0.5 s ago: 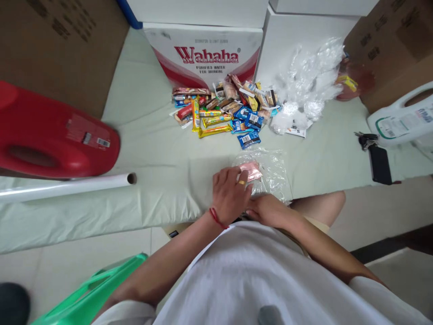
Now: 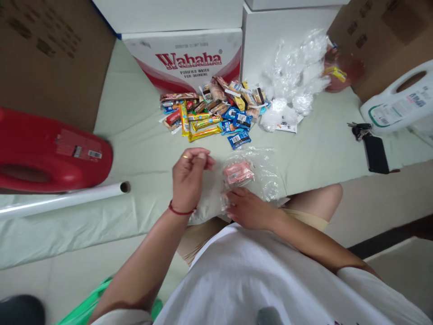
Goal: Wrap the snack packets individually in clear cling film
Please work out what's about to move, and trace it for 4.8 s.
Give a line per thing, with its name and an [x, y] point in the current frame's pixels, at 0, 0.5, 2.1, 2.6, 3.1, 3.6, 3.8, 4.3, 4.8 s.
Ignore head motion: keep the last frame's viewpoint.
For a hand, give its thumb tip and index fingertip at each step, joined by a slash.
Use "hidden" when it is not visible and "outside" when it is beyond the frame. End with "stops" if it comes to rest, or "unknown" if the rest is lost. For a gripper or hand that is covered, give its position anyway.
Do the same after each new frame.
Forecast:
clear cling film sheet: [244, 181] [255, 180] [247, 178] [240, 184] [237, 180] [236, 180] [236, 178] [239, 175] [240, 174]
left hand: [207, 154]/[211, 154] [244, 173]/[239, 163] [234, 196]/[241, 193] [218, 179]/[218, 166] [218, 180]/[219, 165] [218, 180]/[218, 165] [218, 180]/[219, 165] [216, 203]/[216, 190] [212, 210]/[217, 207]
right hand: [229, 215]/[229, 212] [223, 216]/[213, 214] unknown

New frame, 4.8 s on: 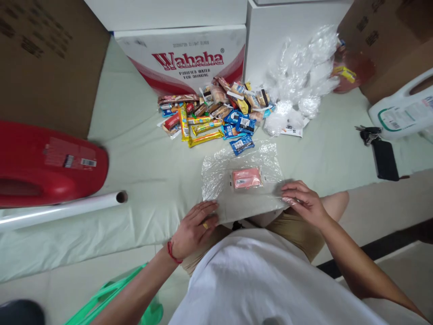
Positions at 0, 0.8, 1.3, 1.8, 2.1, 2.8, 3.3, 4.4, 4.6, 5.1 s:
clear cling film sheet: [244, 183] [239, 169] [243, 168] [241, 172] [242, 177] [243, 178] [250, 177] [247, 179] stops
left hand: [215, 221]/[219, 219] [194, 173]/[194, 165] [247, 181]/[251, 174] [246, 181]/[247, 176] [237, 188]/[242, 186] [219, 203]/[228, 200] [240, 191]/[250, 180] [243, 185]/[246, 177] [228, 189]/[236, 187] [230, 198]/[233, 185]
right hand: [287, 198]/[280, 197] [270, 165]/[274, 170] [258, 145]/[258, 133] [254, 166]/[251, 168] [261, 190]/[254, 192] [274, 198]/[270, 197] [274, 167]/[275, 155] [265, 188]/[258, 187] [265, 187]/[258, 188] [270, 187]/[264, 183]

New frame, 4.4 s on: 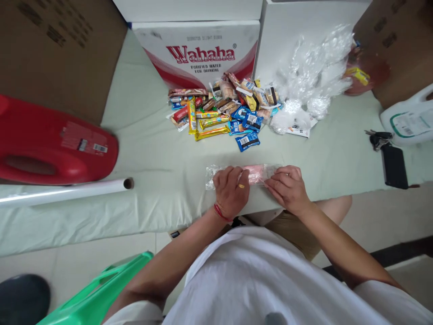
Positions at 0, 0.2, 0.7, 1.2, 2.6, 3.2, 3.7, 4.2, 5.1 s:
pink snack packet: [252, 174] [250, 174] [248, 175] [250, 172] [244, 171] [246, 171] [242, 169] [236, 171] [248, 167]
clear cling film sheet: [250, 175] [249, 174] [247, 175] [246, 174] [239, 175] [245, 172] [242, 169] [235, 170] [248, 169]
left hand: [246, 180]/[250, 173] [231, 184]/[239, 182] [232, 193]/[236, 180] [258, 197]/[268, 184] [221, 183]/[218, 185] [240, 173]/[247, 171] [251, 184]/[253, 172] [253, 194]/[255, 175] [253, 183]/[250, 167]
right hand: [268, 185]/[261, 184] [268, 185]/[260, 185] [273, 184]/[267, 180] [273, 168]/[274, 166] [233, 199]/[232, 174] [255, 184]/[250, 169] [258, 184]/[255, 161] [245, 176]/[232, 167] [271, 163]/[266, 161]

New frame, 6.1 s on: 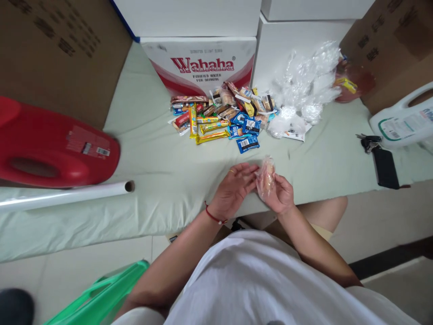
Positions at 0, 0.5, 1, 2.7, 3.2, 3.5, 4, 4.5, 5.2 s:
pink snack packet: [267, 179] [267, 182] [250, 174] hidden hidden hidden hidden hidden hidden
clear cling film sheet: [265, 180] [263, 182] [250, 174] hidden hidden hidden hidden hidden hidden
clear cling film sheet: hidden hidden hidden hidden [312, 108] [305, 124] [249, 164] [255, 164] [254, 175]
left hand: [250, 176]/[248, 167] [253, 179]/[251, 181] [256, 176]/[251, 177] unknown
right hand: [273, 173]/[268, 169] [273, 171]/[259, 166] [254, 176]/[256, 171] unknown

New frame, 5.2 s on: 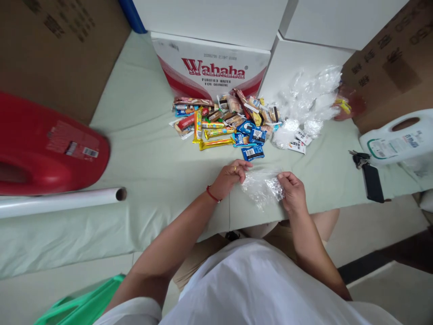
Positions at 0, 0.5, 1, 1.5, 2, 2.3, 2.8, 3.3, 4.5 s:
clear cling film sheet: [262, 187] [264, 184] [256, 176] [274, 177] [263, 183] [264, 181] [260, 187] stops
left hand: [245, 180]/[241, 184] [254, 179]/[250, 176] [247, 165]/[246, 175] [245, 165]/[239, 173] [223, 182]/[222, 178] [228, 187]/[225, 175] [211, 196]/[207, 199] [227, 213]/[225, 214] [244, 211]/[235, 213]
right hand: [279, 175]/[280, 177] [282, 173]/[282, 175] [252, 186]/[251, 186] [297, 179]/[301, 179] [298, 180]/[299, 180] [291, 187]/[290, 182] [257, 209]/[252, 204] [243, 207]/[239, 208] [245, 210]/[244, 211]

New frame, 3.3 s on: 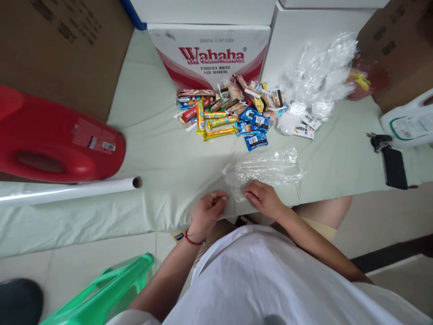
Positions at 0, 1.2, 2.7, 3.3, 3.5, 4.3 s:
clear cling film sheet: [262, 173] [263, 175] [261, 178] [248, 175] [253, 178] [253, 183]
left hand: [230, 199]/[229, 200] [245, 196]/[238, 199] [252, 195]/[265, 173] [217, 212]/[232, 210] [231, 186]/[237, 187] [224, 169]/[226, 153]
right hand: [246, 193]/[243, 195] [247, 195]/[246, 197] [278, 143]/[275, 146] [281, 132]/[278, 128] [279, 155]/[273, 141] [278, 176]/[271, 169]

